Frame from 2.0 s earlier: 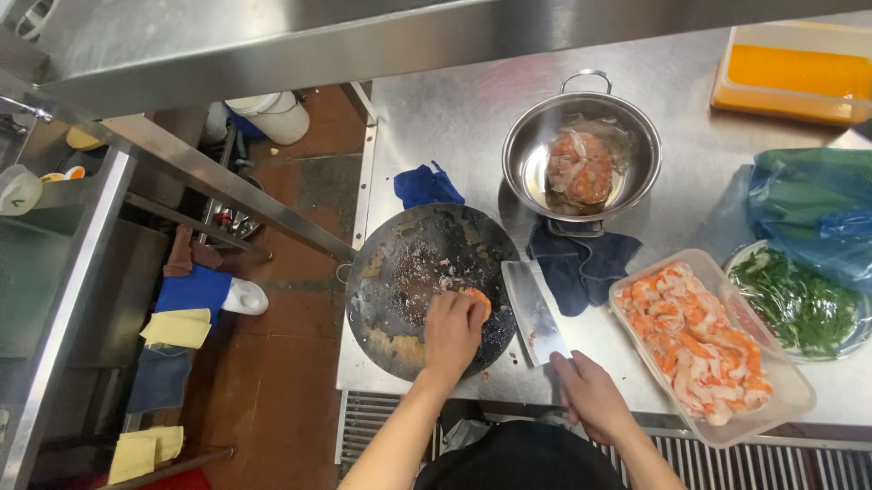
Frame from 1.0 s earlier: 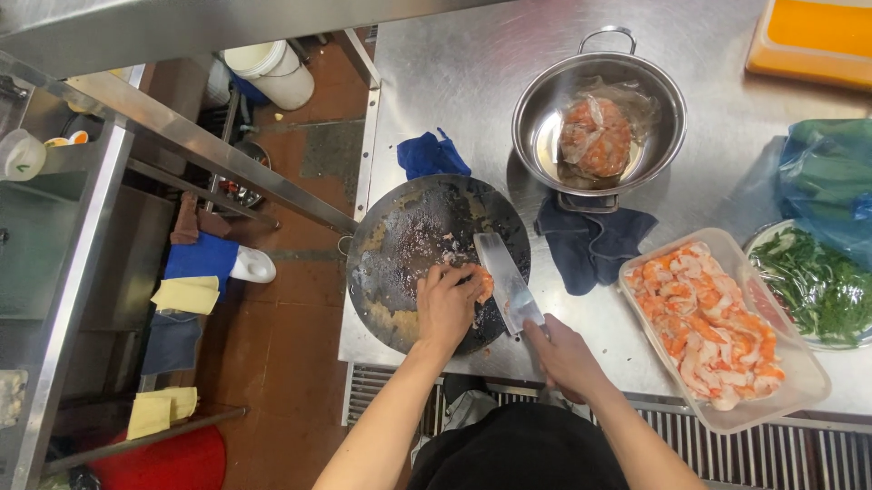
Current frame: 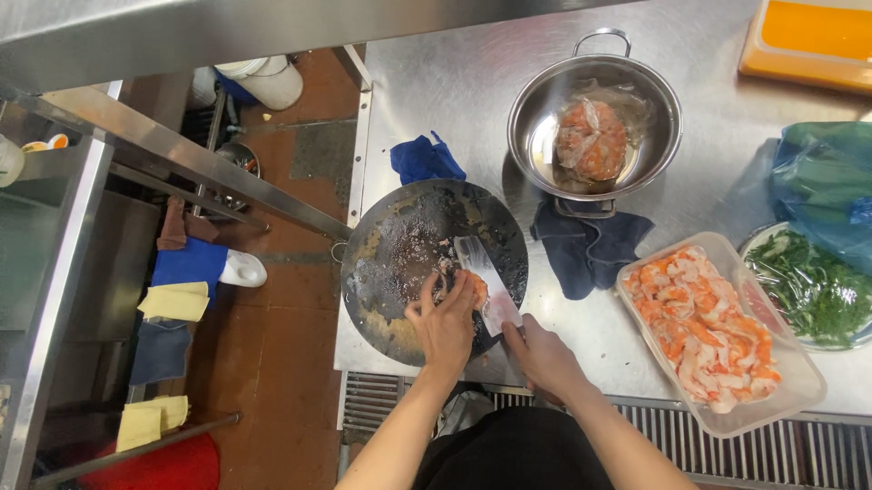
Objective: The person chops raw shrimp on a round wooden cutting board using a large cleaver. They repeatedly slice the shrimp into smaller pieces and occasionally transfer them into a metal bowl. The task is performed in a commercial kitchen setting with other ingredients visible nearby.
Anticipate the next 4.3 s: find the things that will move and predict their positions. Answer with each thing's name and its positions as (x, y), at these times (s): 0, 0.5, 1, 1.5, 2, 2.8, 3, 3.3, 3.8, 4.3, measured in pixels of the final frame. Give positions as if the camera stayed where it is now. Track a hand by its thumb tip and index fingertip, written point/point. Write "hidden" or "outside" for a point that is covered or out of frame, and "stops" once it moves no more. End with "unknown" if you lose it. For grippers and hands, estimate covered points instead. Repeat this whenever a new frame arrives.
steel cleaver: (488, 286) (492, 343) (519, 360) (568, 343) (587, 342) (606, 354) (643, 346) (636, 323) (658, 308) (656, 312)
clear plastic shrimp bag: (591, 140) (591, 140) (591, 140) (591, 140) (591, 140) (591, 140) (591, 140) (591, 140) (576, 176) (568, 176)
two-handled steel pot: (594, 128) (594, 128) (594, 128) (594, 128) (594, 128) (594, 128) (594, 128) (602, 129) (578, 166) (578, 166)
single peeled shrimp: (477, 290) (469, 290) (466, 299) (549, 289) (607, 289) (689, 288) hidden hidden hidden hidden
left hand: (469, 299)/(470, 277) (450, 291)/(460, 258) (455, 295)/(471, 281) (566, 298)/(567, 295) (520, 286)/(515, 257) (698, 292)/(697, 273) (689, 251)/(695, 238) (611, 181)/(599, 185) (589, 172)/(585, 157) (566, 172)/(563, 157)
right hand: (505, 325)/(518, 347) (519, 371)/(542, 376) (567, 386)/(588, 398) (599, 379)/(621, 399) (614, 386)/(636, 410) (621, 394)/(643, 416) (647, 386)/(660, 406) (657, 374)/(668, 397) (671, 364)/(671, 381) (667, 373)/(660, 362)

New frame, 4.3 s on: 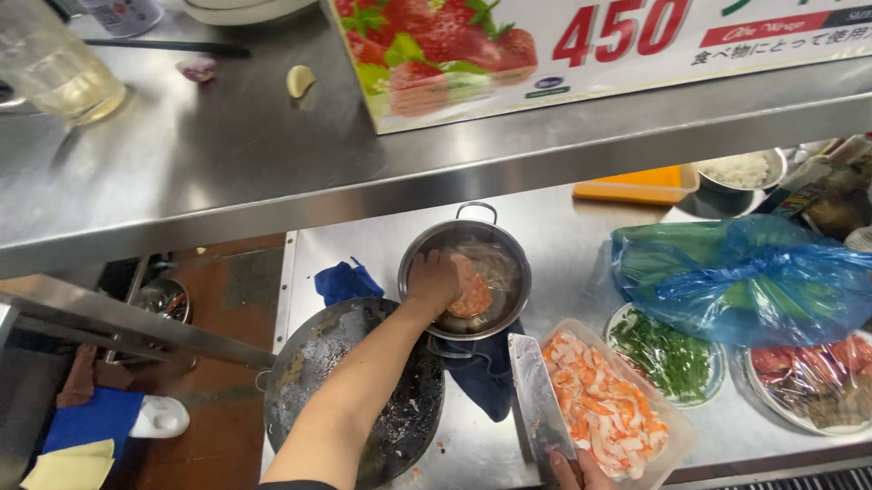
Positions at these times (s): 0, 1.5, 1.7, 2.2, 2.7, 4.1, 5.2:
steel cleaver: (537, 397) (388, 407) (390, 406) (392, 406) (384, 392) (336, 366) (343, 338)
clear plastic shrimp bag: (463, 286) (359, 374) (359, 376) (360, 376) (366, 376) (350, 392) (335, 400)
left hand: (450, 286)/(448, 274) (360, 382)/(352, 364) (358, 381)/(349, 366) (356, 384)/(350, 372) (361, 371)/(351, 372) (333, 387)/(336, 378) (273, 401)/(283, 405)
right hand: (553, 454)/(550, 444) (406, 450)/(425, 473) (409, 450)/(426, 473) (410, 449)/(427, 472) (400, 443)/(412, 464) (348, 411)/(345, 426) (334, 403)/(377, 393)

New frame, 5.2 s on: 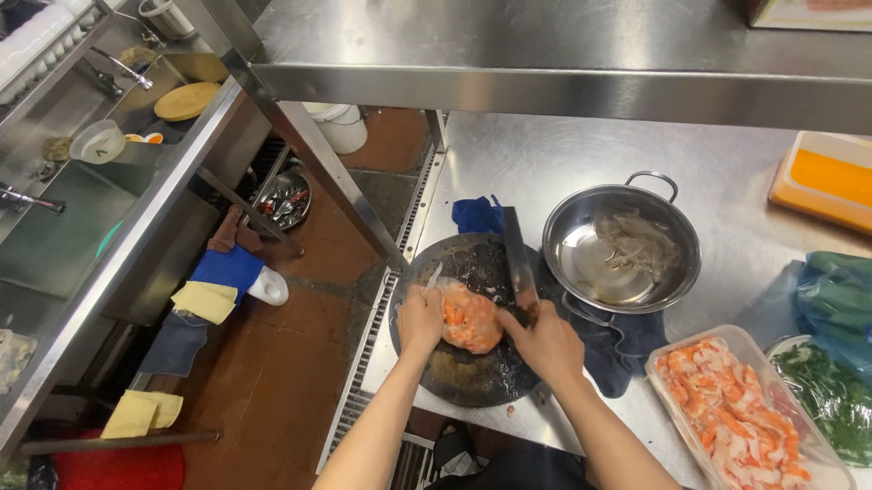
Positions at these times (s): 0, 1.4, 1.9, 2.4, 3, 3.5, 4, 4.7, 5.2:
steel cleaver: (518, 259) (476, 199) (485, 184) (499, 252) (453, 263) (460, 236) (455, 222) (484, 254) (599, 176)
clear plastic shrimp bag: (467, 317) (460, 285) (465, 268) (487, 307) (482, 317) (480, 314) (476, 308) (475, 307) (560, 238)
left hand: (436, 293)/(436, 301) (436, 268)/(438, 267) (451, 287)/(451, 288) (465, 319)/(455, 327) (462, 309)/(456, 304) (450, 296)/(455, 296) (438, 293)/(444, 289) (432, 282)/(437, 286) (443, 307)/(443, 296)
right hand: (498, 313)/(531, 321) (502, 261)/(512, 258) (505, 246)/(511, 242) (526, 305)/(534, 302) (480, 310)/(489, 315) (476, 286)/(491, 295) (472, 277)/(475, 288) (494, 310)/(518, 326) (585, 228)/(587, 237)

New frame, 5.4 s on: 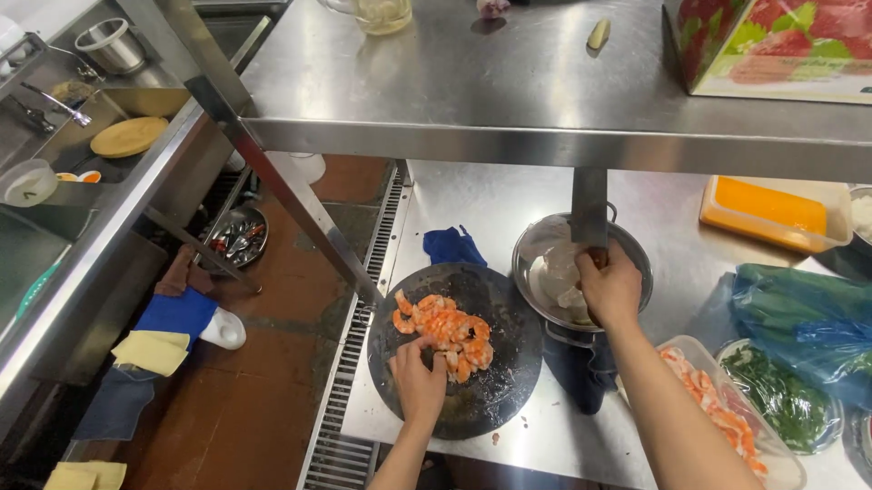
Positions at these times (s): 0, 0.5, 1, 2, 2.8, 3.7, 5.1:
steel cleaver: (589, 208) (595, 321) (502, 359) (543, 361) (544, 357) (564, 372) (545, 364)
clear plastic shrimp bag: (555, 265) (548, 282) stops
left hand: (437, 356)/(434, 345) (461, 350)/(450, 346) (455, 345)/(445, 311) (406, 322)/(391, 318) (394, 332)/(382, 333) (521, 368)/(510, 356) (515, 353)/(518, 347)
right hand: (583, 256)/(590, 267) (590, 389)/(586, 383) (516, 400)/(523, 400) (555, 404)/(555, 411) (567, 396)/(564, 411) (590, 414)/(582, 436) (571, 404)/(578, 428)

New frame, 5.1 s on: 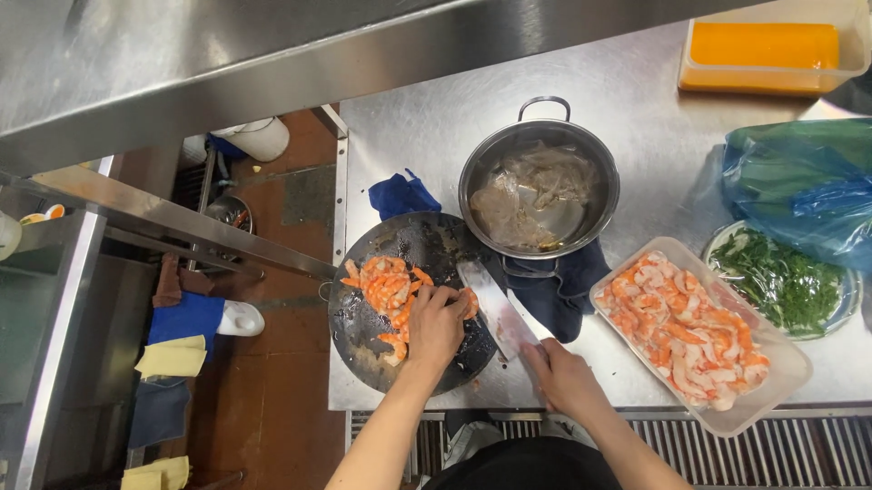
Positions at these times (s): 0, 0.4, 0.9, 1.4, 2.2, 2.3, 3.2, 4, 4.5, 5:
steel cleaver: (495, 309) (479, 295) (491, 315) (474, 307) (486, 360) (495, 369) (554, 350) (524, 335) (513, 335) (512, 317)
single peeled shrimp: (467, 304) (469, 304) (471, 303) (459, 300) (460, 302) (460, 301) (504, 306) hidden hidden hidden
single peeled shrimp: (422, 279) (422, 279) (422, 279) (422, 279) (422, 279) (422, 279) (422, 279) (422, 279) (440, 281) (475, 310)
left hand: (466, 303)/(468, 295) (471, 307)/(472, 301) (468, 312)/(461, 308) (464, 312)/(459, 310) (456, 310)/(450, 312) (450, 302)/(443, 311) (498, 310)/(492, 309) (397, 278)/(405, 279) (450, 306)/(427, 303) (471, 310)/(470, 297)
right hand: (526, 348)/(538, 369) (505, 332)/(514, 345) (517, 361)/(525, 379) (497, 347)/(508, 362) (511, 391)/(526, 404) (529, 402)/(546, 422) (589, 397)/(595, 422) (555, 380)/(557, 398) (545, 378)/(549, 398) (539, 359)/(544, 387)

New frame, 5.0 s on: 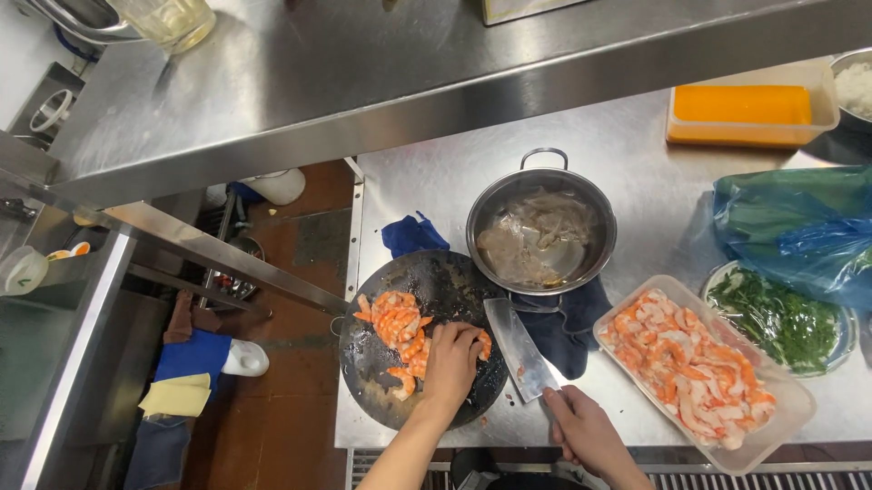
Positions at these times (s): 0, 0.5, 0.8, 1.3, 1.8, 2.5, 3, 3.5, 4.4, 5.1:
steel cleaver: (518, 348) (507, 346) (512, 358) (492, 345) (487, 360) (514, 349) (520, 355) (532, 372) (514, 363) (525, 355)
single peeled shrimp: hidden hidden hidden hidden hidden hidden hidden hidden (427, 380) (484, 348)
left hand: (478, 342)/(477, 330) (481, 345)/(480, 335) (481, 348)/(480, 337) (477, 347)/(474, 333) (470, 339)/(467, 326) (484, 346)/(474, 334) (469, 348)/(474, 348) (575, 339)/(572, 316) (427, 386)/(416, 379) (484, 359)/(478, 346)
right hand: (545, 389)/(551, 418) (532, 386)/(542, 411) (534, 402)/(548, 424) (514, 384)/(532, 399) (508, 397)/(526, 408) (542, 394)/(559, 415) (550, 396)/(563, 410) (553, 398)/(565, 413) (541, 406)/(559, 426) (553, 397)/(570, 421)

